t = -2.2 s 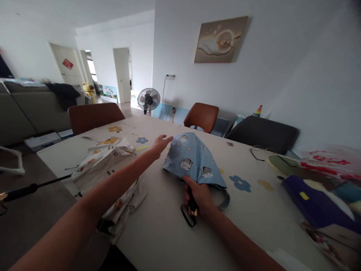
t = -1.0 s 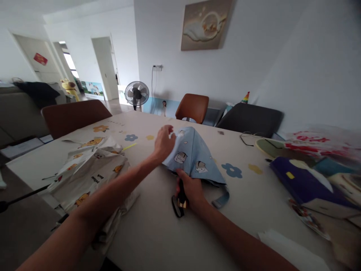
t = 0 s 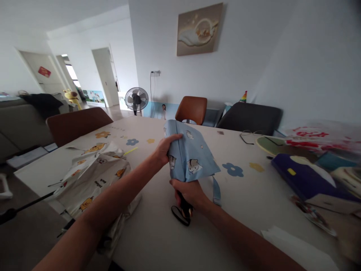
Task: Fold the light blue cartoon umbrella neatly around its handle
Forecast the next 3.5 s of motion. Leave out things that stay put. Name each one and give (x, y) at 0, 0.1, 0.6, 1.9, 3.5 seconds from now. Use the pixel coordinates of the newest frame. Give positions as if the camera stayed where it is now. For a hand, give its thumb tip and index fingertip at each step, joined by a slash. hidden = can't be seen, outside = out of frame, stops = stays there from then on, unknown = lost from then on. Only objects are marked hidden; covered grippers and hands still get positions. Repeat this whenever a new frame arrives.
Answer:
left hand: (182, 135)/(183, 137) (180, 134)/(183, 137) (180, 133)/(182, 134) (186, 145)/(187, 146) (189, 144)/(187, 142)
right hand: (171, 182)/(178, 195) (171, 182)/(179, 195) (170, 179)/(171, 172) (178, 176)/(180, 181) (182, 173)/(183, 179)

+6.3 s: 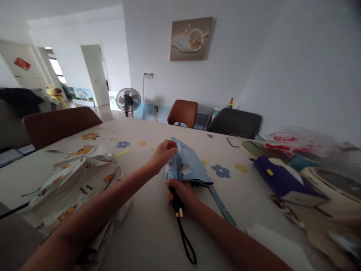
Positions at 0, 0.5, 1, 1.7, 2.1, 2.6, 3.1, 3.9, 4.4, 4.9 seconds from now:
light blue cartoon umbrella: (183, 166) (179, 162) (178, 160) (178, 163) (177, 166) (180, 166) (177, 165) (178, 163) (175, 163) (171, 163)
left hand: (178, 150)/(178, 146) (209, 177)/(214, 171) (210, 161)/(209, 162) (145, 152)/(153, 150) (149, 174)/(154, 165) (169, 177)/(180, 173) (170, 177)/(177, 174) (167, 169)/(169, 171) (160, 133)/(154, 137) (154, 133)/(153, 139)

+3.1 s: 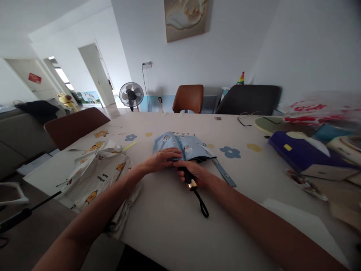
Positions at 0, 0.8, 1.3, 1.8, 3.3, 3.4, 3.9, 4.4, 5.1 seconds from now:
left hand: (176, 162)/(183, 158) (171, 154)/(174, 156) (162, 121)/(158, 126) (157, 122)/(157, 129) (160, 131)/(159, 137) (159, 131)/(158, 136) (182, 146)/(180, 137) (181, 130)/(179, 133) (169, 126)/(168, 127)
right hand: (174, 163)/(176, 166) (175, 158)/(177, 164) (173, 165)/(176, 173) (174, 164)/(177, 171) (175, 163)/(177, 170) (176, 162)/(177, 169) (174, 164)/(177, 171) (174, 169)/(177, 173) (169, 168)/(168, 174)

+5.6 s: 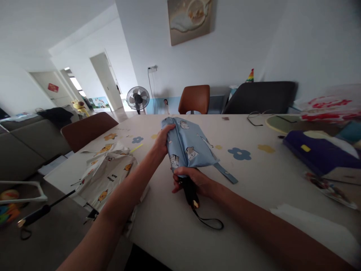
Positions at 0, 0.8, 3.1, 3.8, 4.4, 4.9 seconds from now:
light blue cartoon umbrella: (186, 148) (185, 147) (191, 153) (181, 155) stops
left hand: (175, 125)/(178, 126) (175, 125)/(178, 126) (214, 151)/(222, 154) (144, 157)/(151, 153) (142, 160)/(149, 153) (147, 160)/(154, 153)
right hand: (175, 172)/(176, 177) (176, 172)/(181, 177) (174, 171)/(176, 174) (171, 171)/(175, 173) (182, 155)/(178, 169) (174, 166)/(178, 175)

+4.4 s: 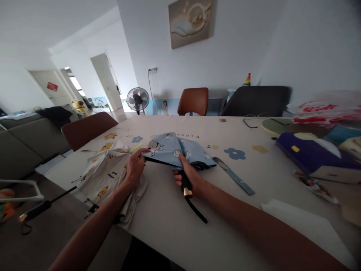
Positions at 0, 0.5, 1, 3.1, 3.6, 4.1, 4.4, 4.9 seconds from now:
light blue cartoon umbrella: (179, 153) (178, 154) (188, 150) (195, 150) (196, 152) (199, 151) (201, 148) (200, 145)
left hand: (142, 158)/(149, 151) (148, 158)/(154, 152) (166, 135)/(167, 133) (211, 159)/(214, 152) (213, 148)/(211, 151) (201, 142)/(204, 145) (191, 135)/(194, 135) (188, 131)/(191, 132)
right hand: (180, 153)/(176, 167) (173, 164)/(177, 172) (179, 161)/(182, 168) unknown

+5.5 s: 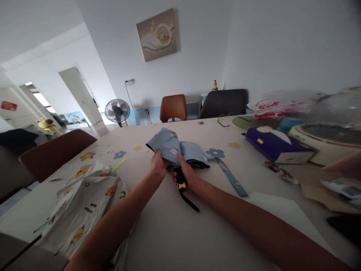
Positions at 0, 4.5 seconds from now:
left hand: (161, 149)/(164, 149) (138, 130)/(134, 121)

